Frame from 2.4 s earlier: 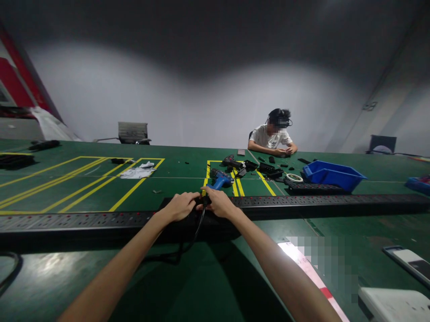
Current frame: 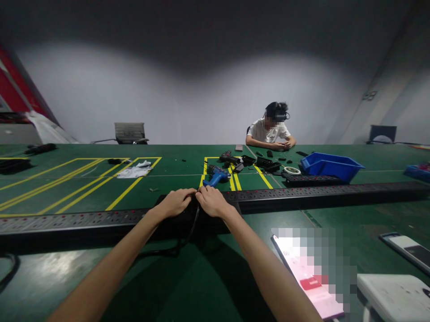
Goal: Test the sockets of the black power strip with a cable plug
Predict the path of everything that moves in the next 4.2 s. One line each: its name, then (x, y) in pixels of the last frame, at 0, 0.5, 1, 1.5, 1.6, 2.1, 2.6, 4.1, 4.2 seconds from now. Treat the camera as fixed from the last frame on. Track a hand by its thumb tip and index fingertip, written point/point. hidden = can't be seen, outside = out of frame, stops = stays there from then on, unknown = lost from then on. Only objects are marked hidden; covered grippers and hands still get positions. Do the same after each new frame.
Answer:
black cable plug: (198, 197) (202, 196) (198, 197) (199, 196) (199, 197) (200, 196) (200, 194) (229, 209) (229, 209)
left hand: (191, 197)/(198, 193) (192, 196)/(198, 193) (191, 196)/(198, 193) (192, 196)/(198, 195) (192, 196)/(198, 194) (191, 196)/(196, 197) (191, 196)/(198, 194) (169, 170)/(172, 168) (172, 173)/(175, 171)
right hand: (196, 195)/(199, 194) (203, 202)/(199, 192) (198, 200)/(201, 193) (195, 196)/(202, 193) (195, 196)/(202, 193) (201, 199)/(202, 193) (198, 196)/(202, 192) (237, 208)/(232, 200) (238, 204)/(232, 197)

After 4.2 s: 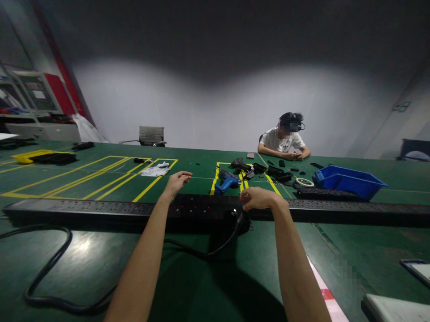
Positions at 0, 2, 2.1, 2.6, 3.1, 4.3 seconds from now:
left hand: (190, 175)/(192, 174) (214, 194)/(212, 196) (214, 193)/(212, 196) (210, 192)/(207, 197) (202, 192)/(202, 195) (205, 191)/(204, 197)

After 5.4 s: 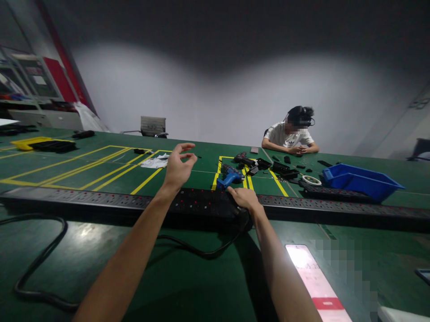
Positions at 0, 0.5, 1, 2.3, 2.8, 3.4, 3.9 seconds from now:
black cable plug: (241, 214) (241, 214) (241, 215) hidden (211, 189) (211, 191) (213, 192)
left hand: (196, 156)/(194, 146) (228, 203)/(244, 201) (237, 221)/(250, 216) unknown
right hand: (228, 188)/(234, 197) (232, 189)/(234, 192) (234, 191)/(234, 191) (238, 186)/(236, 191) stops

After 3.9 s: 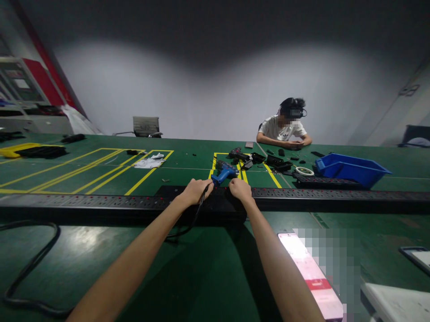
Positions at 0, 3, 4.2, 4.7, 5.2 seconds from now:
left hand: (213, 185)/(212, 187) (202, 188)/(202, 188) (204, 185)/(203, 187) (203, 186)/(204, 187) (210, 182)/(212, 178)
right hand: (232, 183)/(230, 186) (200, 173)/(203, 177) (205, 175)/(207, 178) (202, 181)/(206, 180) (214, 165)/(212, 170)

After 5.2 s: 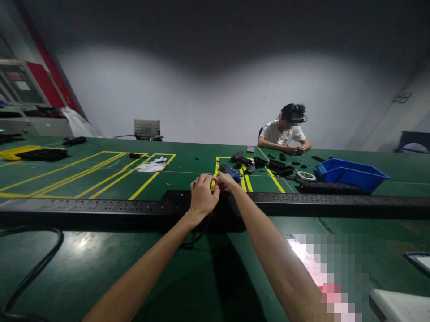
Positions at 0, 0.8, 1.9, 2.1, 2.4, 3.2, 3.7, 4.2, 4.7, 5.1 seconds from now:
left hand: (218, 187)/(219, 183) (264, 279)/(283, 275) (217, 190)/(233, 183) (205, 184)/(215, 181) (207, 189)/(215, 181) (205, 192)/(211, 191) stops
right hand: (219, 169)/(217, 175) (237, 170)/(231, 172) unknown

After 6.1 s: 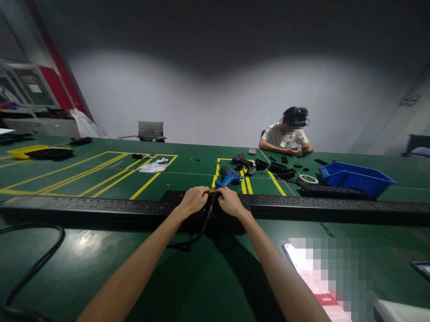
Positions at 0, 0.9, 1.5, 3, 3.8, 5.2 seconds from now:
right hand: (221, 196)/(215, 192) (217, 202)/(211, 190) (215, 202)/(210, 184) (216, 198)/(212, 185) (211, 198)/(214, 194) (211, 191)/(215, 193)

